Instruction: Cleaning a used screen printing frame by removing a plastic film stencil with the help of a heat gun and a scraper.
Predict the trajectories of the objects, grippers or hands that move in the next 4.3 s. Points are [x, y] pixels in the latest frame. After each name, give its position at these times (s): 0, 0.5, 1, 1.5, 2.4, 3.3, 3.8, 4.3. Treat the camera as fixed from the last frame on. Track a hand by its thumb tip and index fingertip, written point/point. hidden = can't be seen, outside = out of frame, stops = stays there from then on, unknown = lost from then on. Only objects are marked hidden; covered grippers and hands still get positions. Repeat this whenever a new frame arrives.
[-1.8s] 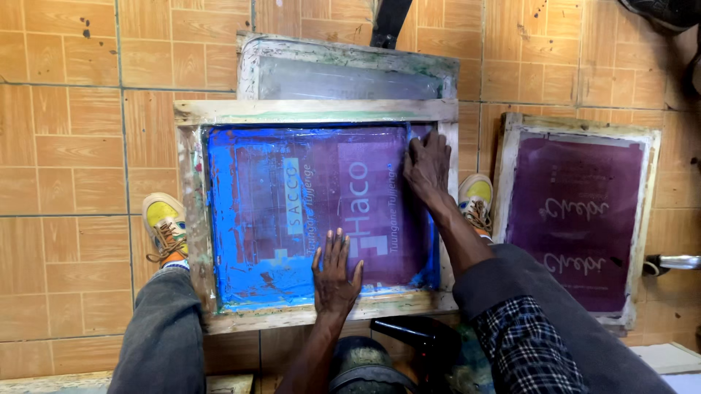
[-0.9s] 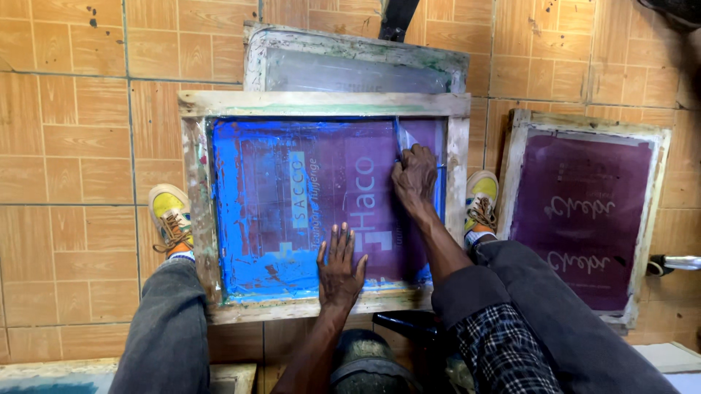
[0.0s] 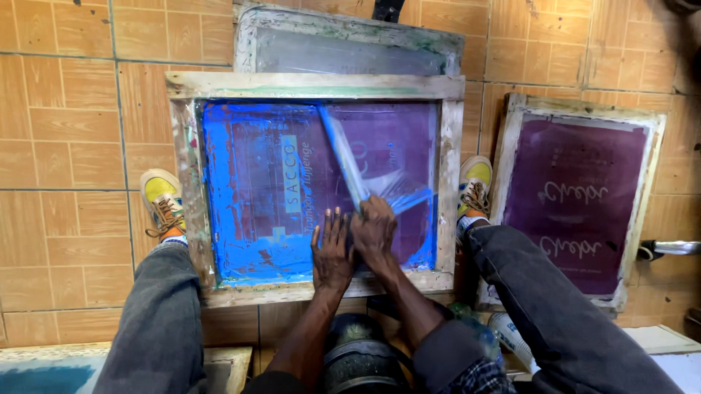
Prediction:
right hand: [361, 213]/[363, 219] [363, 249]/[363, 240] [423, 215]/[435, 192] [417, 210]/[420, 213] [409, 213]/[413, 218] [347, 156]/[360, 157] [329, 204]/[328, 194] [329, 215]/[324, 210]

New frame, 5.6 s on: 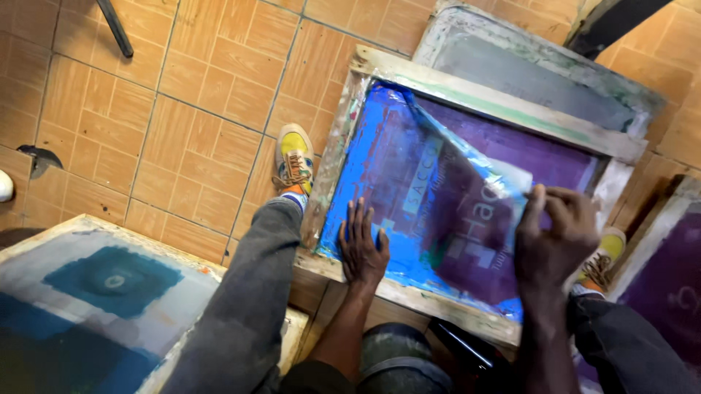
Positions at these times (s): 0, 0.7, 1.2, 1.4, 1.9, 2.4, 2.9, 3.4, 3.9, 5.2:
blue ink-stained plastic film: [427, 197] [417, 194] [425, 197] [417, 195] [417, 196] [417, 198] [415, 198] [414, 203] [424, 212] [435, 204]
left hand: [381, 230]/[372, 209] [375, 225]/[369, 207] [378, 228]/[372, 208] [377, 227]/[370, 207] [376, 225]/[371, 208] [394, 226]/[372, 207] [398, 228]/[376, 207] unknown
right hand: [527, 190]/[521, 200] [378, 74]/[383, 78] [441, 118]/[455, 107] [438, 109]/[448, 104] [429, 111]/[436, 100] [417, 124]/[416, 115] [414, 132]/[408, 126] [409, 142]/[403, 137] [409, 186]/[398, 179] [359, 138]/[376, 118]

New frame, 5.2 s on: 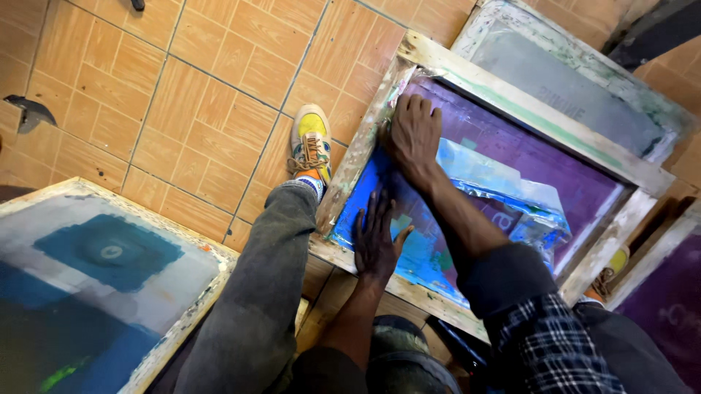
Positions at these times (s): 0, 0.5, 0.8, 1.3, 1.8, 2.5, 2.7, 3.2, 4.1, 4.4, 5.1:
thin strip of clear tape: hidden hidden hidden hidden hidden hidden [435, 79] [472, 127] [424, 216] [443, 171] [438, 158]
right hand: [380, 130]/[402, 111] [396, 148]/[398, 152] [392, 196]/[390, 192] [412, 231]/[408, 231] [435, 250]/[435, 251] [477, 139]/[479, 144] [429, 91]/[437, 73] [463, 148]/[468, 150] [405, 254]/[405, 255] [429, 223]/[437, 196] [447, 224]/[445, 201]

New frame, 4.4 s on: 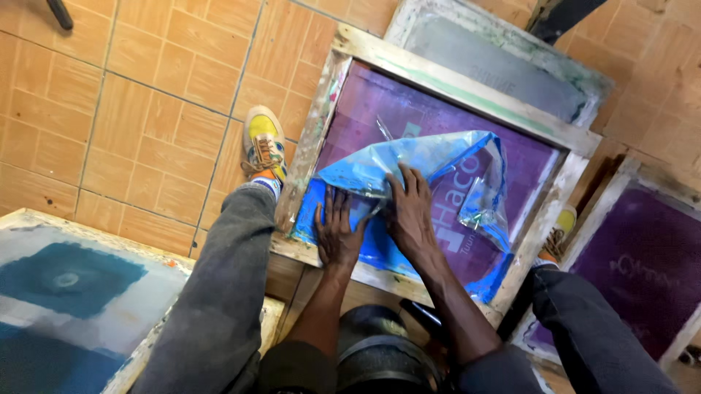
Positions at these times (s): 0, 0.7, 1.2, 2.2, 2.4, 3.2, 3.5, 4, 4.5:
left hand: [373, 217]/[351, 197] [370, 215]/[346, 195] [343, 200]/[332, 194] [347, 222]/[345, 214] [361, 218]/[348, 213] [348, 249]/[346, 254] [349, 260]/[346, 264] [358, 264]/[355, 267] [281, 234]/[277, 228]
right hand: [386, 205]/[388, 178] [402, 204]/[395, 182] [325, 179]/[321, 174] [350, 234]/[343, 225] [367, 273]/[360, 253] [445, 283]/[449, 291] [435, 288]/[438, 288] [438, 284]/[439, 289] [379, 281]/[383, 278]

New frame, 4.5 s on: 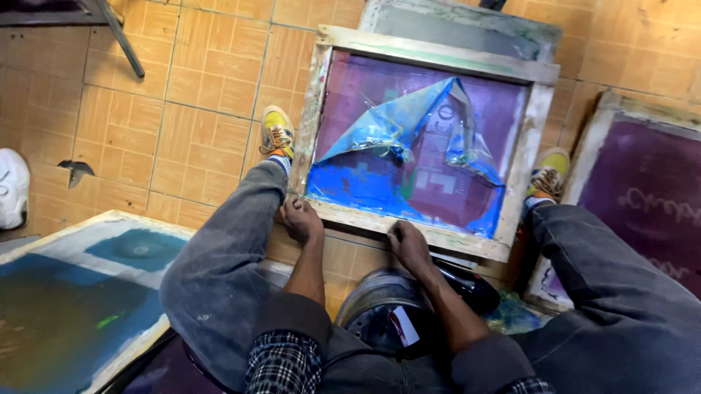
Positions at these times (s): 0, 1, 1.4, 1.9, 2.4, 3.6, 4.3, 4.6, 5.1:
blue ink-stained plastic film: [407, 140] [407, 140] [407, 140] [407, 140] [407, 140] [409, 148] [410, 148] [417, 145] [421, 136]
wooden screen frame with purple Haco mesh: [416, 142] [424, 143] [428, 145] [423, 146] [426, 145] [423, 143] [427, 139] [436, 133] [433, 136]
left hand: [301, 203]/[297, 198] [316, 203]/[317, 203] [320, 193]/[302, 199] [314, 199]/[312, 206] [331, 200]/[329, 209] [325, 199]/[324, 211] [334, 197]/[334, 209] [339, 187]/[341, 194] [358, 145]/[358, 160]
right hand: [388, 234]/[392, 233] [371, 235]/[379, 230] [372, 237]/[388, 243] [365, 229]/[373, 250] [368, 230]/[372, 249] [359, 219]/[374, 247] [358, 219]/[372, 245] [361, 213]/[374, 239] [362, 211]/[375, 237]

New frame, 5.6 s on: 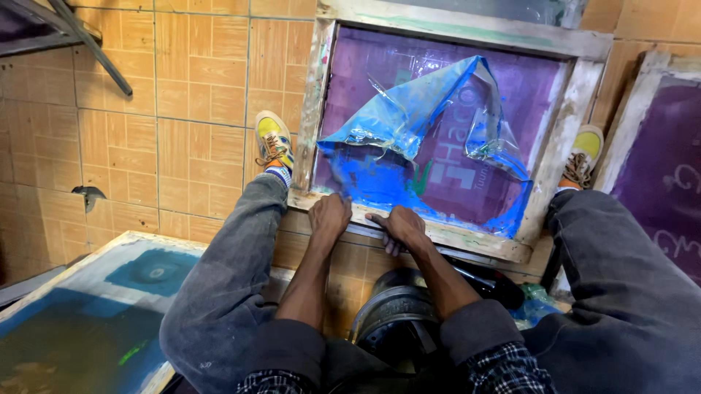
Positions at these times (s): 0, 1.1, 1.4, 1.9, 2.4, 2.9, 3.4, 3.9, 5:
blue ink-stained plastic film: [422, 134] [423, 130] [424, 131] [429, 130] [430, 132] [421, 128] [423, 127] [430, 135] [448, 146]
left hand: [350, 197]/[339, 208] [367, 174]/[373, 181] [369, 182]/[365, 195] [370, 192]/[362, 197] [384, 188]/[371, 185] [319, 159]/[316, 150] [320, 155]/[318, 135] [321, 156]/[318, 135] [336, 159]/[322, 136]
right hand: [366, 216]/[383, 244] [368, 213]/[386, 240] [367, 214]/[385, 241] [409, 229]/[406, 245] [367, 189]/[380, 186] [358, 167]/[371, 175] [370, 179]/[378, 189] [417, 184]/[424, 196] [480, 183]/[478, 185]

